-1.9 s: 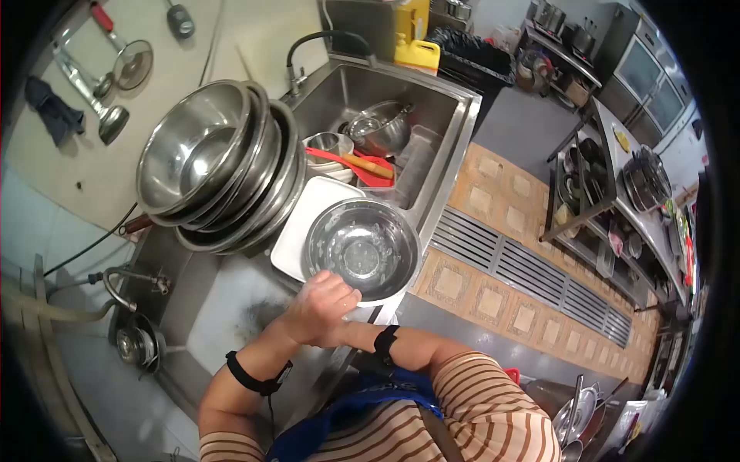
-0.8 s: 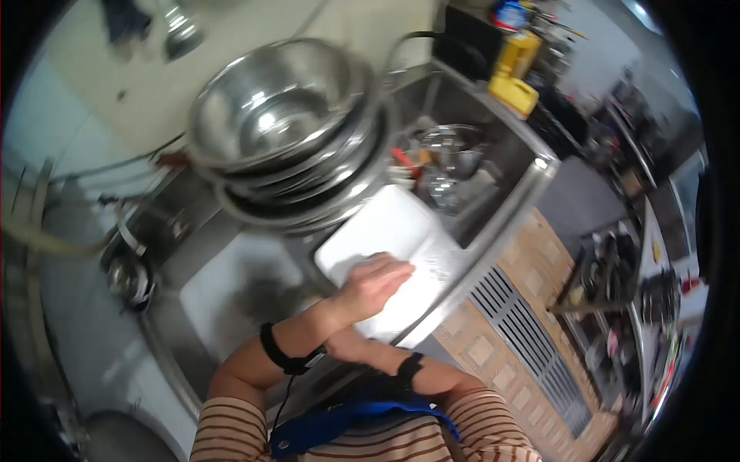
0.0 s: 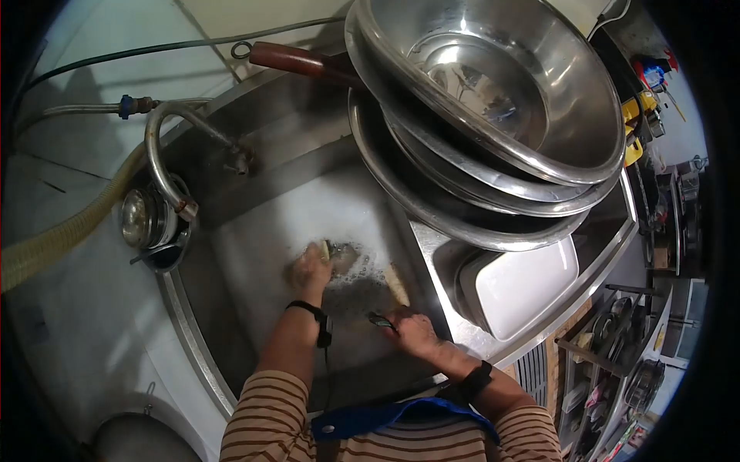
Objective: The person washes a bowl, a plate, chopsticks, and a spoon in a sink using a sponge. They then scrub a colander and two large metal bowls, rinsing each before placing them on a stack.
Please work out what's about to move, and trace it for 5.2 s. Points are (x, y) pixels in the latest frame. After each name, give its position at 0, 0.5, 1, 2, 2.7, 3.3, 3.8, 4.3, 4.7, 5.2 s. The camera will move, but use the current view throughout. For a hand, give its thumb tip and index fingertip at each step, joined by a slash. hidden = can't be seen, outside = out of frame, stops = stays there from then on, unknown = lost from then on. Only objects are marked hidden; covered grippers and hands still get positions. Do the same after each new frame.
yellow bowl: (323, 252) (290, 258) (335, 272) (346, 300) (347, 283) (350, 294) (346, 288) (343, 283) (341, 280) (349, 287)
green scouring sponge: (380, 320) (378, 314) (334, 292) (378, 262) (388, 273) (391, 251) hidden hidden hidden (347, 264)
left hand: (330, 262)/(310, 248) (295, 271)/(293, 273) (319, 297)/(309, 280) (338, 336)/(317, 305) (310, 300)/(305, 286) (326, 292)/(312, 300) (404, 273)/(393, 274) (406, 269)/(398, 267) (347, 283)/(350, 280) (342, 327)/(343, 308)
right hand: (386, 332)/(386, 321) (382, 322)/(382, 308) (352, 304)/(344, 290) (373, 279)/(381, 267) (378, 288)/(379, 279) (384, 277)/(384, 263) (382, 296)/(385, 289) (379, 293)/(383, 290) (375, 288)/(378, 269) (356, 282)/(356, 269)

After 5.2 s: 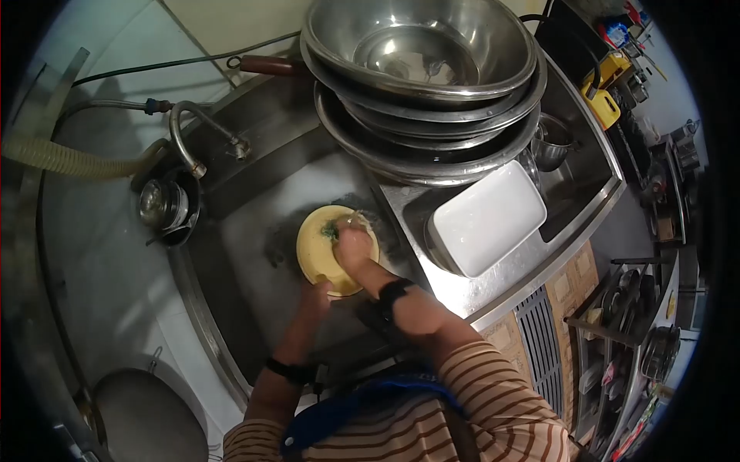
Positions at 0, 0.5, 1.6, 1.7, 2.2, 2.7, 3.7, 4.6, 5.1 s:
yellow bowl: (333, 249) (317, 248) (314, 231) (311, 240) (277, 244) (317, 248) (337, 277) (579, 190) (603, 200)
green scouring sponge: (331, 230) (328, 224) hidden hidden (330, 234) (331, 206) hidden hidden hidden
left hand: (329, 287)/(330, 270) (312, 284)/(307, 257) (276, 247)/(293, 247) (277, 253)/(300, 247) (256, 254)/(265, 245) (304, 254)/(313, 259) (322, 273)/(320, 266) (573, 212)/(570, 209) (591, 237)/(591, 235)
right hand: (340, 245)/(340, 235) (338, 233)/(334, 227) (313, 248)/(313, 235) (320, 221)/(318, 222) (327, 238)/(324, 230) (331, 207)/(332, 210) (303, 249)/(299, 233) (398, 312)/(387, 299) (406, 315)/(396, 307)

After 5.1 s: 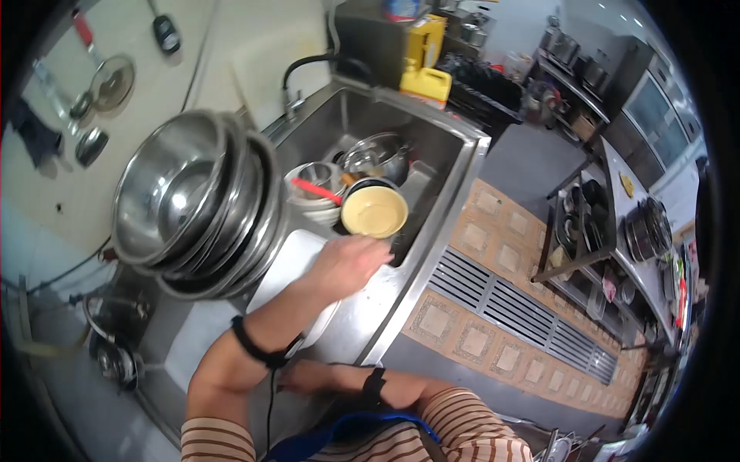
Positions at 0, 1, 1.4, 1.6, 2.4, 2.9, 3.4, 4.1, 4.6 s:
bunch of black chopsticks: hidden hidden hidden hidden hidden hidden (225, 374) (245, 404) (214, 366)
dark scrubber: hidden hidden hidden hidden (266, 408) (185, 357) hidden hidden hidden
left hand: (379, 258)/(379, 256) (289, 347)/(289, 340) (201, 319)/(195, 324) (242, 325)/(235, 322) (268, 414)/(266, 407) (201, 359)/(202, 362) (230, 370)/(233, 369) (243, 376)/(242, 375) (300, 395)/(298, 386)
right hand: (291, 388)/(282, 385) (253, 359)/(245, 352) stops

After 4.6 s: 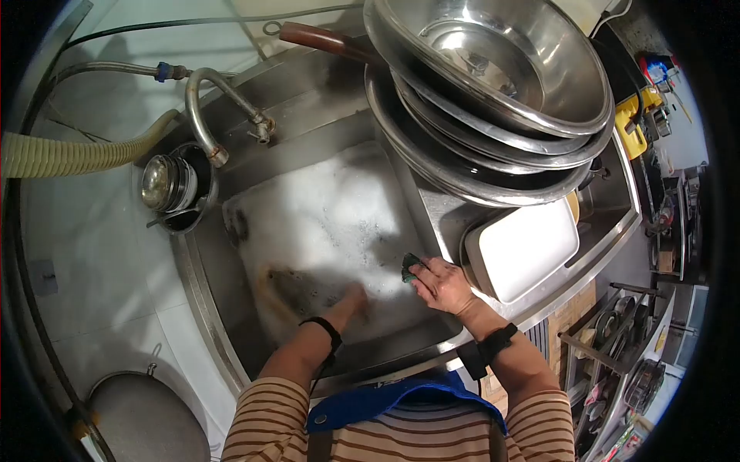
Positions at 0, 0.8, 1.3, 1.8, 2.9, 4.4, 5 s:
green scouring sponge: (410, 267) (412, 267) (411, 267) (410, 268) (410, 268) (336, 119) (339, 131)
bunch of black chopsticks: (316, 246) (328, 121) (311, 269) (313, 266) (308, 207) (297, 108) (286, 124)
dark scrubber: hidden (323, 97) (339, 87) (339, 87) (339, 87) hidden hidden
pale yellow cloth: (269, 297) (269, 297) (269, 297) (295, 255) (348, 183) (313, 82) (316, 89)
left hand: (364, 311)/(364, 299) (339, 104)/(327, 92) (311, 276)/(311, 267) (310, 267)/(306, 257) (330, 187)/(326, 182) (300, 117)/(286, 90) (294, 123)/(277, 107)
right hand: (418, 282)/(416, 269) (417, 284)/(416, 270) (419, 281)/(416, 268) (417, 282)/(415, 270) (417, 284)/(415, 263) (330, 115)/(346, 96) (338, 129)/(350, 111)

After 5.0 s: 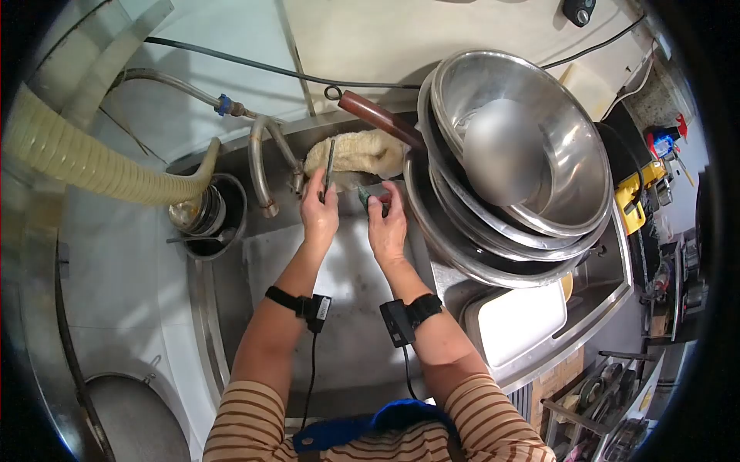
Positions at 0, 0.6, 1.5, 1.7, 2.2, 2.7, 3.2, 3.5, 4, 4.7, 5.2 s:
green scouring sponge: (372, 200) (422, 256) (443, 275) stops
bunch of black chopsticks: (326, 185) (330, 305) (354, 302) (396, 299) (379, 308) (364, 317) (372, 321) (356, 321) (362, 318) (369, 314) (379, 319)
white spoon: hidden hidden hidden hidden hidden hidden hidden (348, 300) (357, 294) (368, 285) (367, 299)
flat orange-yellow utensil: hidden hidden hidden hidden hidden hidden hidden hidden hidden (361, 296) (327, 307)
left hand: (333, 185)/(321, 167) (341, 281)/(342, 282) (358, 296)/(363, 295) (309, 296)/(296, 285) (344, 341)/(343, 335) (352, 352)/(350, 340) (323, 365)/(330, 359) (339, 293)/(338, 287) (322, 280)/(315, 276) (355, 314)/(350, 297) (327, 295)/(326, 290)
right hand: (374, 200)/(386, 185) (421, 275)/(419, 256) (351, 318)/(355, 305) (386, 307)/(394, 307) (368, 325)/(370, 324) (355, 315)/(357, 315) (367, 332)/(370, 329) (349, 317)/(352, 318) (400, 307)/(395, 301) (353, 313)/(356, 310) (365, 309)/(365, 313)

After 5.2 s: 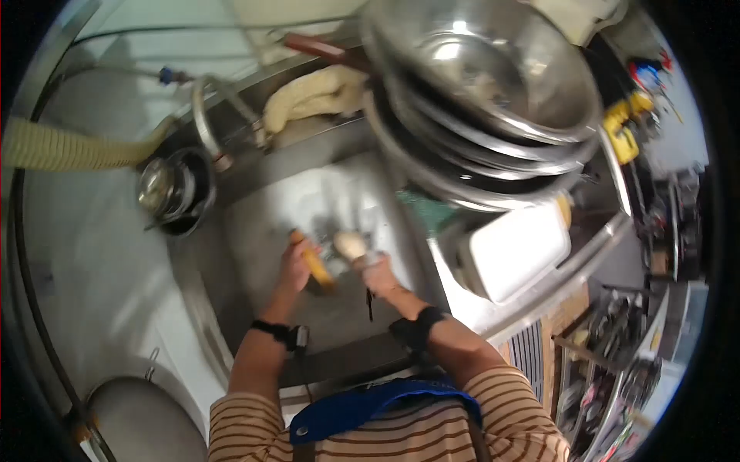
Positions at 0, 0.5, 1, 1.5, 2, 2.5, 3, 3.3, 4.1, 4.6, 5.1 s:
green scouring sponge: (428, 210) (428, 210) (428, 210) (428, 210) (428, 203) (393, 239) (326, 267) (342, 262) (335, 276) (377, 229) (343, 260)
bunch of black chopsticks: (368, 266) (555, 286) (619, 238) hidden hidden hidden hidden hidden hidden hidden hidden
white spoon: (351, 246) (595, 205) (622, 218) hidden hidden hidden hidden hidden hidden hidden hidden
flat orange-yellow utensil: (312, 261) (345, 295) (349, 305) (334, 319) (320, 318) (327, 284) (329, 241) (342, 253) (337, 249) (346, 268) (340, 253)
left hand: (309, 249)/(309, 243) (338, 282)/(336, 279) (339, 299)/(339, 297) (333, 311)/(329, 311) (321, 327)/(321, 322) (332, 287)/(327, 284) (335, 269)/(330, 266) (345, 285)/(338, 278) (343, 285)/(339, 281) (352, 305)/(347, 297) (343, 277)/(337, 277)
right hand: (351, 257)/(352, 261) (564, 248)/(561, 231) (613, 218)/(613, 219) (571, 232)/(573, 215) (407, 219)/(410, 193) (381, 251)/(379, 247) (328, 271)/(331, 261) (341, 273)/(349, 262) (343, 274)/(338, 264) (374, 233)/(379, 228) (339, 261)/(348, 260)

